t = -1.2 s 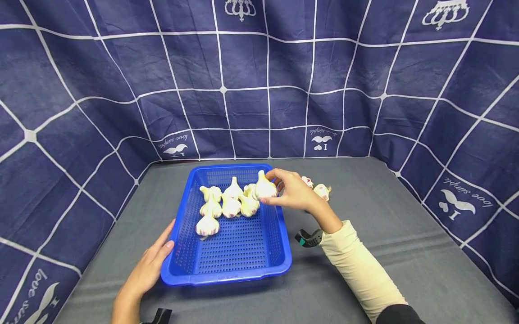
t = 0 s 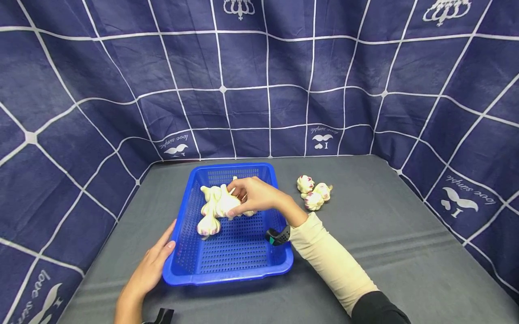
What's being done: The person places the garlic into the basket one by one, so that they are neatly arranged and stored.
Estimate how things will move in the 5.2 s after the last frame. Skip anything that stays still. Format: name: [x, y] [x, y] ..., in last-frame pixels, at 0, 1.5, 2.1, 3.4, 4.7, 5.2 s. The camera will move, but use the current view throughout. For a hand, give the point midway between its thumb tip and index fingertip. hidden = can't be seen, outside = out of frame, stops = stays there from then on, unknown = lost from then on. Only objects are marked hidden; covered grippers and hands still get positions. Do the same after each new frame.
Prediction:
white garlic bulb: [229, 204] [230, 223] stops
right hand: [223, 205] [226, 226] [225, 222] [246, 190] [305, 190] [306, 194]

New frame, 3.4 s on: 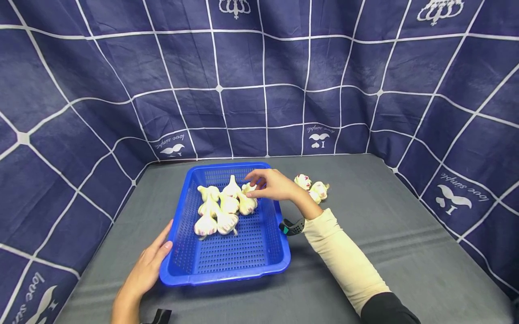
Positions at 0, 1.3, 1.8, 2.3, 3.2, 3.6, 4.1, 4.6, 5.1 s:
white garlic bulb: [310, 201] [310, 201] [310, 201] [312, 204] [317, 208] [316, 204] [311, 194] [301, 189] [294, 187]
right hand: [243, 189] [302, 189] [303, 193] [307, 199] [312, 210] [311, 204] [307, 196] [297, 191] [289, 188]

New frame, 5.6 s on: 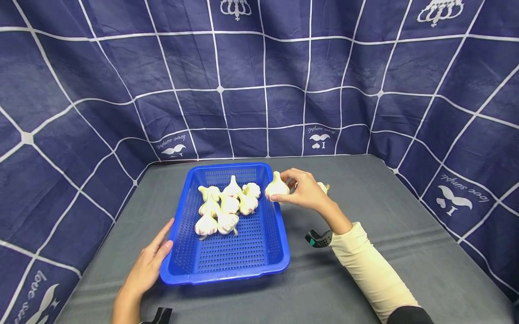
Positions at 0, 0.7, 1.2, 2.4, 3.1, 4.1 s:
white garlic bulb: [277, 189] [251, 196] [242, 202] [249, 218] [253, 224] [253, 224]
right hand: [273, 191] [246, 199] [239, 206] [243, 221] [245, 219] [249, 200]

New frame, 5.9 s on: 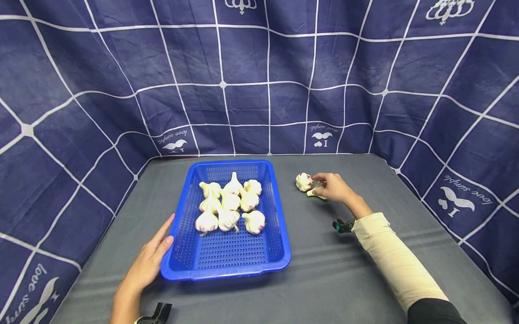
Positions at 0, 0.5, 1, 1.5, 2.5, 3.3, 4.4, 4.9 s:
white garlic bulb: [319, 192] [329, 191] [331, 190] [332, 186] [295, 183] [263, 193] [207, 227] [205, 245]
right hand: [312, 187] [325, 192] [329, 192] [329, 186] [291, 183] [259, 195] [201, 232] [201, 251]

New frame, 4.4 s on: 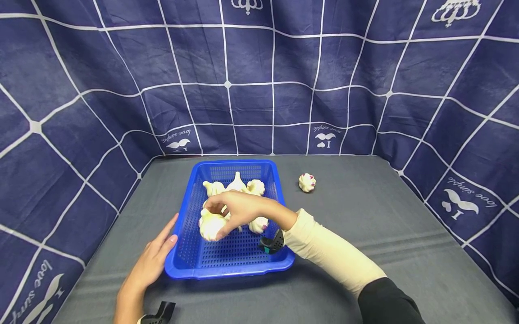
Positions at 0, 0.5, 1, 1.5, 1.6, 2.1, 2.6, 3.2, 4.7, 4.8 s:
white garlic bulb: [212, 226] [209, 244] [207, 244] [206, 241] [204, 240] [210, 244] stops
right hand: [206, 231] [204, 249] [202, 250] [198, 245] [197, 245] [195, 243] [196, 238] [218, 200] [313, 167] [314, 168]

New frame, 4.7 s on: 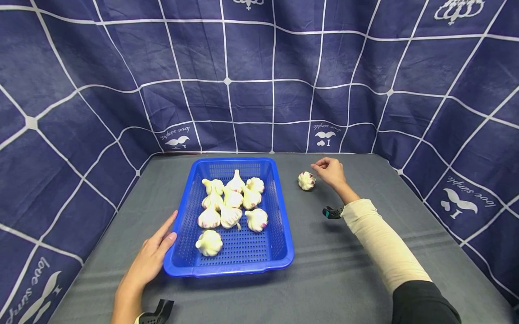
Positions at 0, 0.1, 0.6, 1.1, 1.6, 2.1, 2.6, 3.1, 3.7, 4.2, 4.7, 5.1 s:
white garlic bulb: [307, 181] [307, 181] [307, 181] [306, 181] [305, 181] [305, 175] [296, 170] [287, 174] [274, 182] [260, 189] [246, 199] [231, 203]
right hand: [313, 166] [314, 167] [315, 173] [310, 179] [307, 180] [307, 172] [296, 171] [288, 175] [273, 183] [257, 193] [240, 203] [228, 209]

